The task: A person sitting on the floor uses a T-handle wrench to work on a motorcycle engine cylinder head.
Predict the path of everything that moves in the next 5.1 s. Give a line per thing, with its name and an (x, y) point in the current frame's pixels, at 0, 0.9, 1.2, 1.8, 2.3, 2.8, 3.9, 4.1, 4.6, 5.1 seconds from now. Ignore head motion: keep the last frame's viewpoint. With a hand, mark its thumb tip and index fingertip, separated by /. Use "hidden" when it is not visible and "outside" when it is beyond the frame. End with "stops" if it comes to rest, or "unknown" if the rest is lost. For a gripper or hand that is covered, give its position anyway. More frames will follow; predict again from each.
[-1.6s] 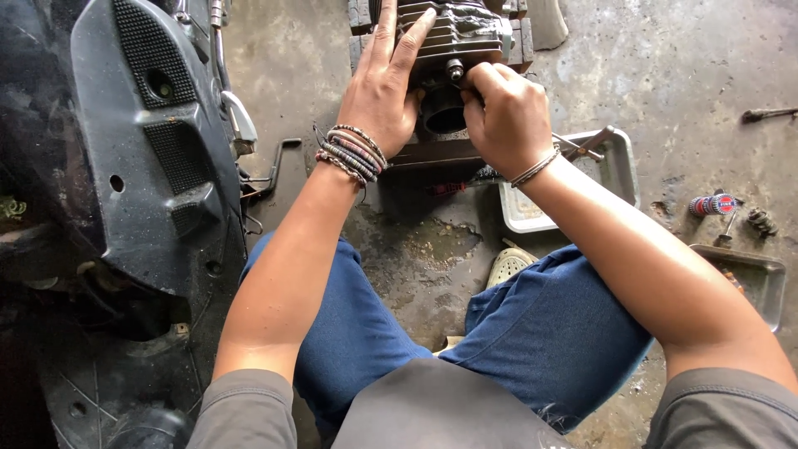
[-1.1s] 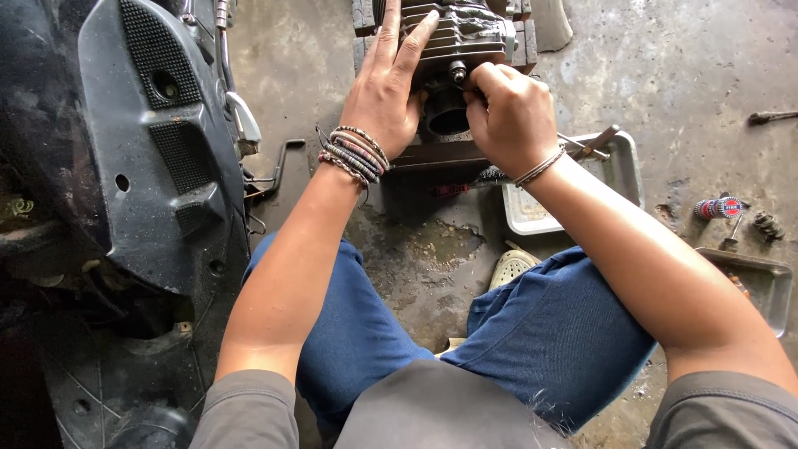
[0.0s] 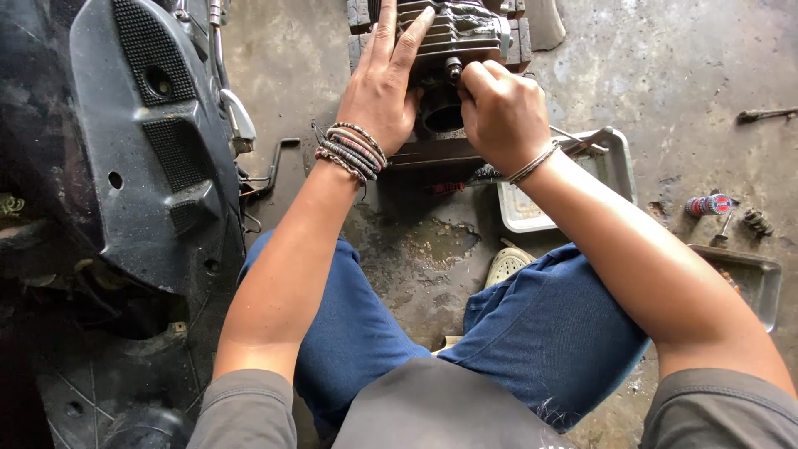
metal T-handle wrench: (561, 133) (566, 124) (561, 139) (561, 136) (562, 128) (560, 125) (514, 132) (504, 130) (507, 165) (490, 184)
left hand: (399, 89)/(430, 16) (399, 89)/(431, 16) (397, 90)/(429, 17) (395, 92)/(429, 15) (395, 94)/(429, 17) (398, 91)/(429, 17) (444, 94)/(437, 74) (464, 124)/(457, 115) (436, 81)/(423, 103) (409, 61)/(387, 82)
right hand: (470, 92)/(471, 91) (474, 91)/(477, 90) (473, 92)/(474, 88) (470, 92)/(470, 87) (471, 92)/(472, 93) (466, 93)/(469, 92) (498, 136)/(474, 124) (484, 134)/(475, 128) (491, 165)/(458, 112) (478, 148)/(474, 111)

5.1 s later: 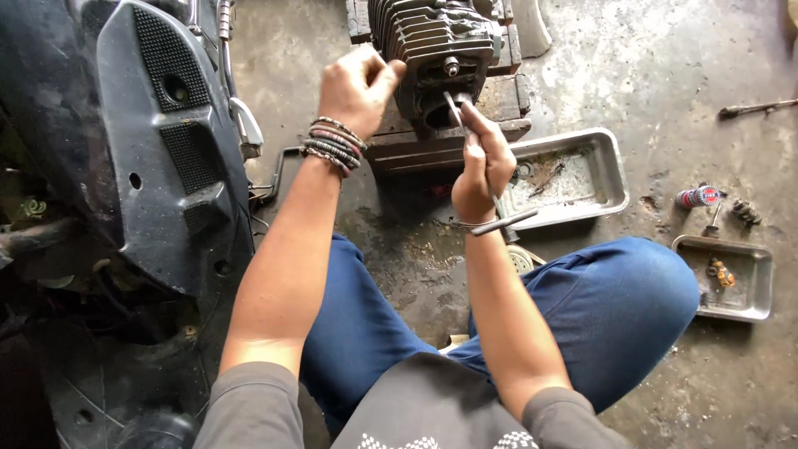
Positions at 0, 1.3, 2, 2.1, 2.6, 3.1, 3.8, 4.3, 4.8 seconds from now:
metal T-handle wrench: (485, 177) (466, 183) (471, 185) (472, 185) (470, 185) stops
left hand: (403, 63)/(382, 84) (415, 94)/(405, 16) stops
right hand: (472, 144)/(466, 107) (456, 133)/(449, 109) (462, 132)/(453, 113) (464, 134)/(455, 112) (462, 130)/(454, 109) (458, 130)/(451, 112) (461, 133)/(453, 109) (458, 130)/(449, 113) (457, 130)/(448, 114)

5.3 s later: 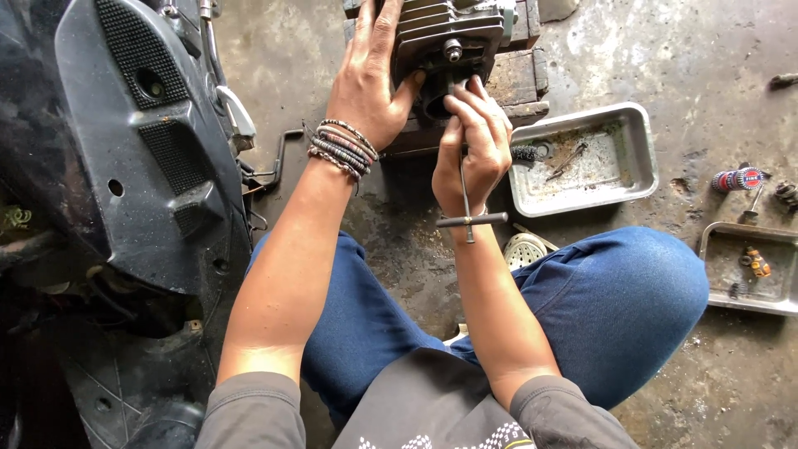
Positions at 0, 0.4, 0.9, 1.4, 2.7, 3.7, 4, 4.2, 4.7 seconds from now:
metal T-handle wrench: (463, 180) (456, 179) (461, 178) (459, 181) (476, 177) (495, 160) (524, 152) (525, 157) (480, 172)
right hand: (454, 121)/(444, 102) (446, 121)/(436, 106) (453, 121)/(445, 104) (444, 120)/(436, 105) (461, 113)/(459, 103) (471, 102)/(465, 108) (489, 92)/(481, 93) (496, 95)/(493, 88) (449, 111)/(453, 111)

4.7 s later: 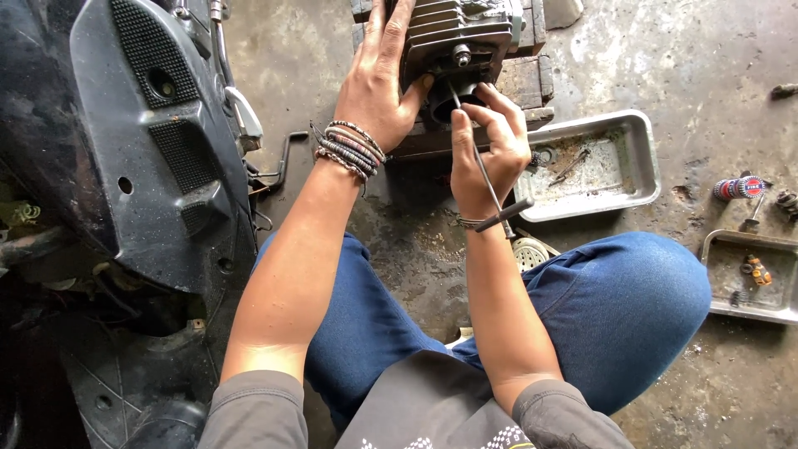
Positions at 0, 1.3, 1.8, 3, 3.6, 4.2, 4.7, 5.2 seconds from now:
metal T-handle wrench: (485, 175) (476, 178) (471, 184) (477, 188) (471, 195) (482, 185) stops
left hand: (419, 80)/(407, 1) (420, 88)/outside (419, 101)/(412, 12) (436, 95)/(418, 7) (427, 105)/(415, 14) (430, 98)/(417, 6) (431, 95)/(418, 1) (423, 96)/(415, 1)

